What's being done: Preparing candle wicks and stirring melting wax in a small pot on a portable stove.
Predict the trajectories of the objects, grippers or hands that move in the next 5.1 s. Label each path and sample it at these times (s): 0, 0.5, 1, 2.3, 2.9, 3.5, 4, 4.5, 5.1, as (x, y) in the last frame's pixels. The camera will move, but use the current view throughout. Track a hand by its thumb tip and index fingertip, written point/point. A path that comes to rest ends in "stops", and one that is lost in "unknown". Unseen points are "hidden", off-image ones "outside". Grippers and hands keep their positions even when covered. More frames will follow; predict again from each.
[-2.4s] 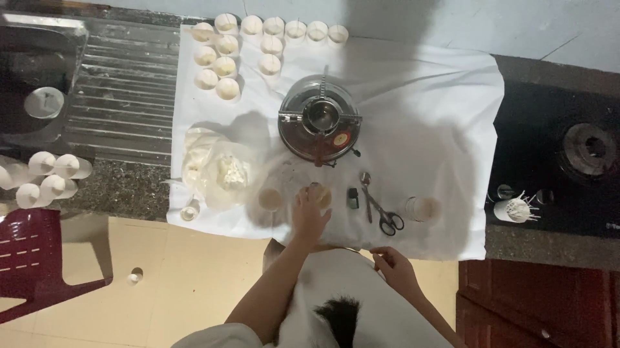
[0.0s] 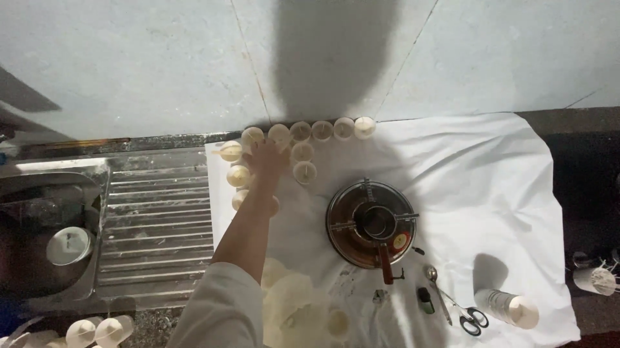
empty white paper cup: (521, 312) (521, 312) (521, 312) (526, 301) (386, 311) stops
metal spoon: (439, 293) (439, 293) (439, 293) (439, 293) (439, 293) (433, 289) (430, 287) (433, 335) (304, 318)
left hand: (288, 154)/(272, 144) (285, 151)/(267, 147) (283, 171)/(268, 162) outside outside outside outside outside/(260, 339) (278, 327)/(277, 307)

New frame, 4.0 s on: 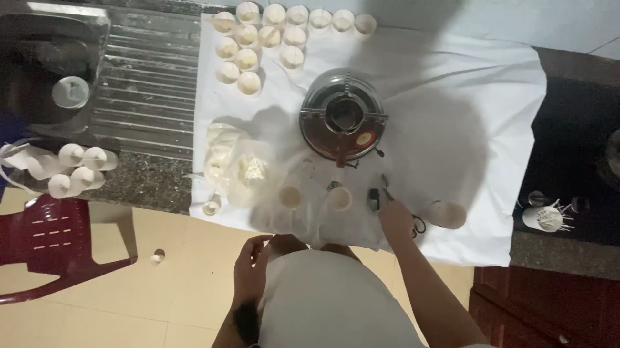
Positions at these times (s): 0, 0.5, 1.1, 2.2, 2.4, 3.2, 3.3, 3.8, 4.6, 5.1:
metal spoon: (386, 191) (367, 213) (262, 183) (257, 163) (255, 166) (253, 171) (255, 175) (260, 182) (352, 127) (352, 125)
left hand: (267, 248)/(272, 240) (225, 183)/(212, 165) (237, 177)/(239, 162) (229, 184)/(240, 149) stops
right hand: (388, 212)/(387, 219) (378, 238)/(370, 232) (275, 189)/(278, 194) (264, 167)/(265, 179) (265, 168)/(266, 178) (263, 176)/(262, 185) (266, 179)/(267, 190) (270, 187)/(273, 187) (357, 141)/(365, 146) (358, 136)/(363, 140)

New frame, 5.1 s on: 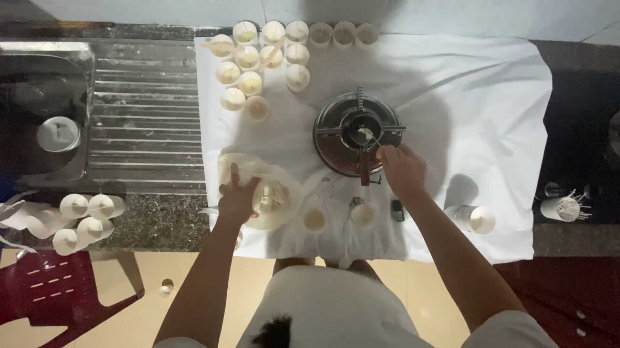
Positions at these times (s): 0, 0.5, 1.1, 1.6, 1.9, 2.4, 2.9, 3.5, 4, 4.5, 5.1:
metal spoon: (375, 141) (377, 134) (405, 154) (415, 167) (421, 162) (419, 175) (384, 140) (379, 139) stops
left hand: (256, 214)/(256, 180) (256, 215)/(256, 179) (259, 219)/(255, 189) (288, 246)/(281, 226) (344, 237)/(346, 232) (382, 183)/(378, 186) (370, 190)/(371, 188) (361, 196)/(364, 193) stops
right hand: (383, 151)/(388, 155) (387, 148)/(390, 149) (417, 172)/(404, 170) (432, 183)/(423, 183) (435, 182)/(426, 184) (435, 189)/(421, 187) (391, 153)/(393, 155) (391, 147)/(392, 150) (384, 148)/(385, 152) (386, 147)/(386, 151) (393, 143)/(393, 145)

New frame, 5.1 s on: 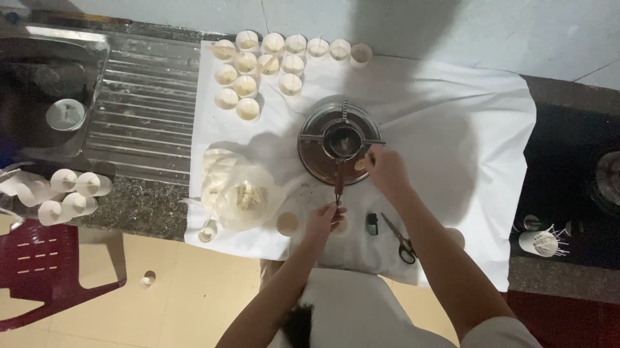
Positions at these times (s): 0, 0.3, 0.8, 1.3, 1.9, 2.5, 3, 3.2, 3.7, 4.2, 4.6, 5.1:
metal spoon: (356, 149) (355, 149) (354, 150) (355, 150) (359, 152) (379, 176) hidden hidden hidden hidden hidden hidden
paper cup of candle wicks: (540, 243) (540, 243) (540, 243) (540, 243) (540, 243) (540, 243) (540, 243) (542, 243) (547, 242) (425, 231) (297, 220) (291, 223)
left hand: (335, 206)/(340, 205) (335, 206)/(340, 205) (334, 205)/(340, 205) (333, 207)/(339, 205) (332, 206)/(337, 204) (332, 208)/(339, 210) (338, 215)/(338, 215) (334, 218)/(336, 217) (306, 242)/(314, 239) (301, 239)/(275, 221) (298, 239)/(274, 221) (302, 238)/(277, 227)
right hand: (370, 156)/(370, 158) (367, 154)/(367, 156) (367, 153)/(367, 157) (367, 153)/(366, 156) (370, 154)/(369, 156) (378, 184)/(385, 182) (509, 254)/(524, 248) (524, 252)/(528, 244) (547, 251)/(541, 250) (434, 260)/(438, 249) (313, 236)/(309, 231) (304, 236)/(303, 231)

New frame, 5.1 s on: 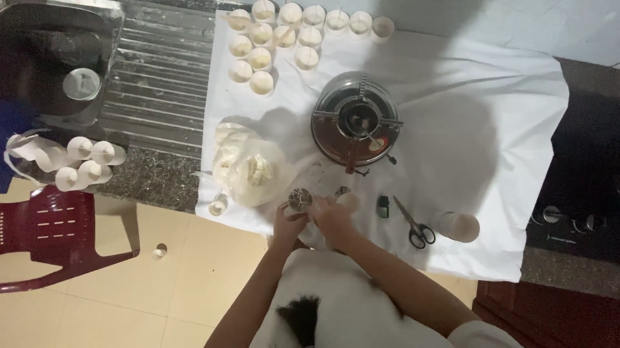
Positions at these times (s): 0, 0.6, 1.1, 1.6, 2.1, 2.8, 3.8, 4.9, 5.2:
left hand: (310, 215)/(285, 204) (315, 232)/(315, 233) (329, 239)/(337, 240) (360, 187)/(360, 190) (360, 174)/(362, 178) (351, 183)/(356, 183) stops
right hand: (312, 214)/(311, 209) (381, 161)/(388, 163) (379, 135)/(382, 148) (385, 134)/(388, 142) (385, 134)/(391, 139) (382, 135)/(385, 140) (378, 131)/(378, 132) (377, 127)/(378, 132) (378, 126)/(380, 134)

